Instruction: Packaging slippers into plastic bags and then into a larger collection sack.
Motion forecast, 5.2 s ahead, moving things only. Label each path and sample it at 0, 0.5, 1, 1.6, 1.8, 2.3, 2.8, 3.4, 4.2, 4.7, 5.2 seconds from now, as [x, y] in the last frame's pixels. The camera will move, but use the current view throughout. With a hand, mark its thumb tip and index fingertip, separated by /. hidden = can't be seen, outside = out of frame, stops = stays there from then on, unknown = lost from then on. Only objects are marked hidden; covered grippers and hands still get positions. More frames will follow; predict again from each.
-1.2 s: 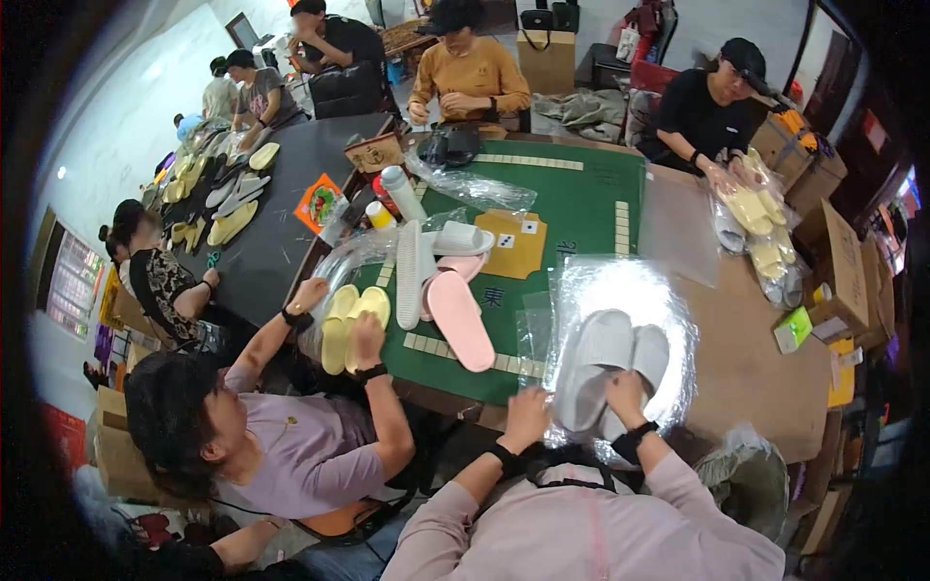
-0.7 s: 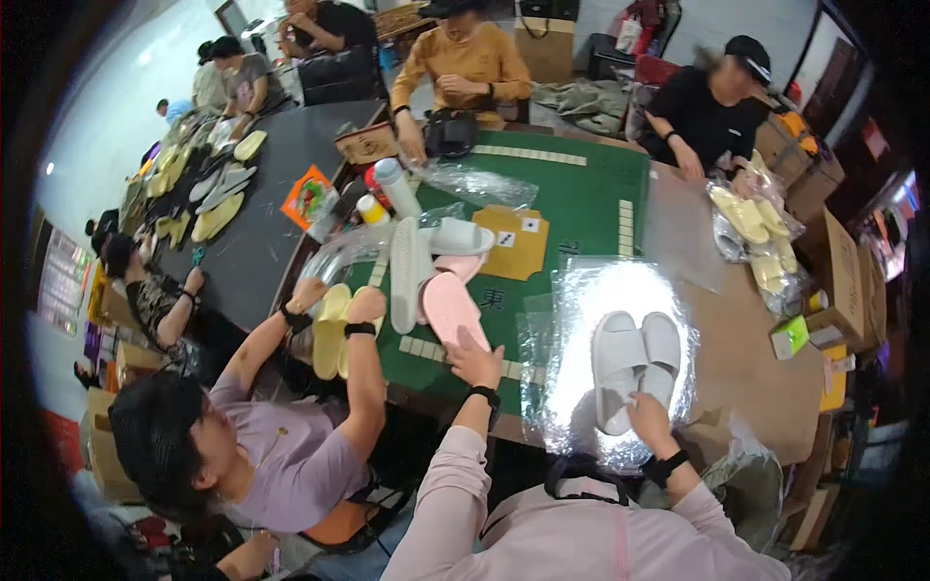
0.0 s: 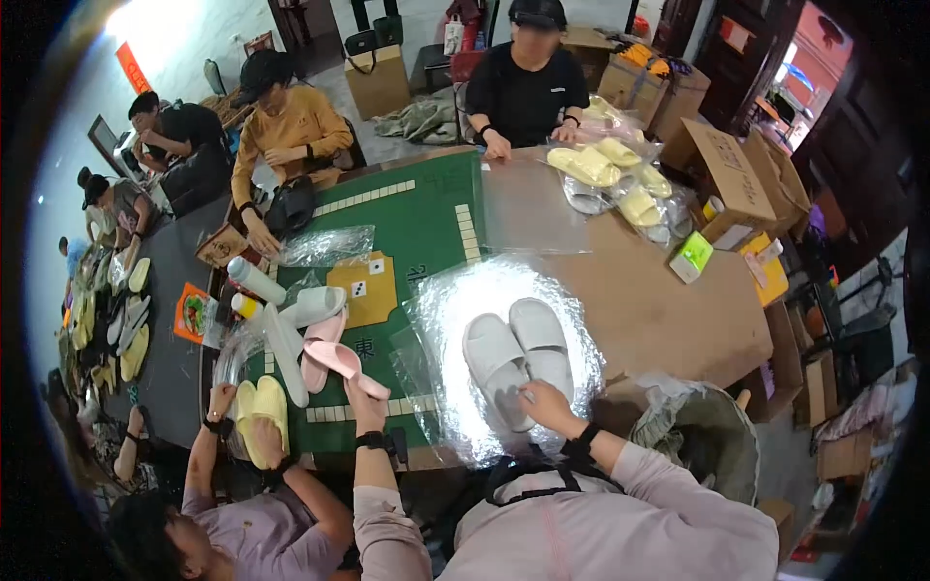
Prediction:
pair of light grey slippers: [517, 357] [518, 359] [590, 377] [580, 425] [580, 433] [574, 460] [577, 417] [550, 372] [504, 371] [534, 389] [547, 344]
clear plastic bag: [501, 334] [501, 334] [501, 334] [501, 334] [501, 334] [504, 347] [499, 351] [491, 356] [489, 363] [522, 377] [560, 352]
left hand: [359, 377]/[356, 371] [457, 417]/[441, 397] [495, 424]/[501, 400] [498, 450]/[506, 430] [495, 439]/[499, 425] [478, 418]/[474, 419] [510, 412]/[511, 401] [508, 417]/[502, 398] [496, 407]/[494, 387] [526, 427]/[536, 407] [601, 488]/[598, 447]
right hand: [523, 396]/[521, 390] [511, 377]/[516, 370] [625, 373]/[612, 366] [616, 421]/[601, 419] [613, 426]/[601, 429] [609, 439]/[588, 440] [606, 407]/[597, 407] [561, 387]/[546, 376] [541, 404]/[538, 397] [551, 414]/[549, 408] [560, 372]/[563, 356]

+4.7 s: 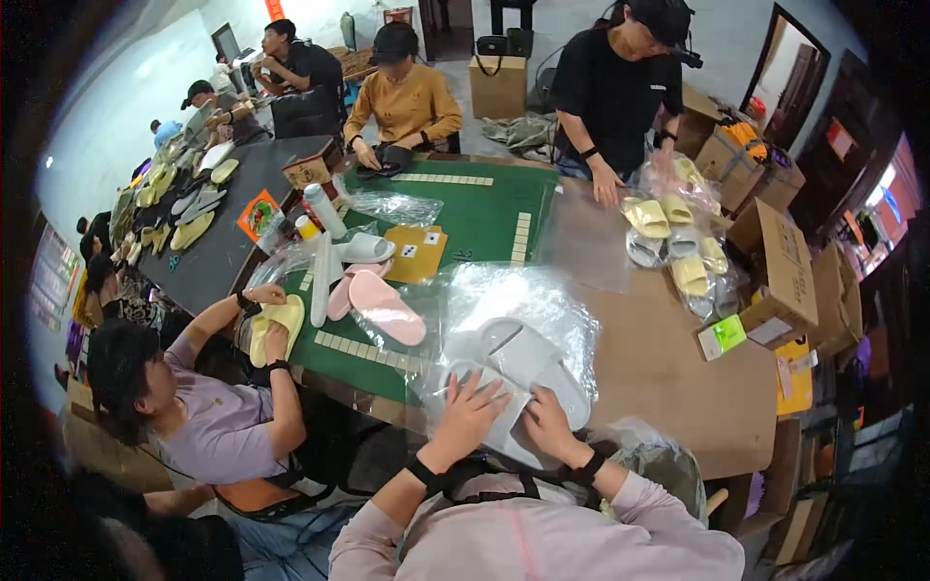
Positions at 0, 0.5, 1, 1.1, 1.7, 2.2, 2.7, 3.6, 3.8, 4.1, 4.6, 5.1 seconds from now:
pair of light grey slippers: [517, 386] [545, 351] [632, 384] [640, 396] [658, 391] stops
clear plastic bag: [511, 370] [548, 349] [630, 379] [639, 389] [662, 381] stops
pink slipper: [387, 308] [387, 308] [387, 308] [387, 308] [387, 308] [387, 308] [387, 308] [333, 292] [388, 262] [522, 302] [536, 374] [521, 374]
pink slipper: [343, 295] [343, 295] [343, 295] [343, 295] [343, 295] [343, 295] [343, 295] [362, 283] [446, 269] [575, 285] [552, 341] [541, 351]
left hand: [492, 414]/[510, 400] [514, 476]/[528, 430] [195, 545]/[155, 513] [199, 530]/[166, 495] [284, 477]/[289, 449] [290, 510]/[293, 495] [267, 499]/[270, 494] [268, 307]/[269, 314] [302, 259]/[345, 250] [375, 300]/[441, 287] [411, 378]/[480, 357] [437, 391]/[446, 396]
right hand: [523, 417]/[524, 411] [548, 381]/[557, 368] [629, 392]/[637, 389] [643, 394]/[649, 396] [621, 425]/[633, 417] [551, 368]/[552, 350] [465, 356]/[465, 347] [343, 305]/[346, 304] [413, 300]/[416, 288] [521, 350]/[527, 330] [556, 422]/[559, 390] [536, 413]/[543, 390]

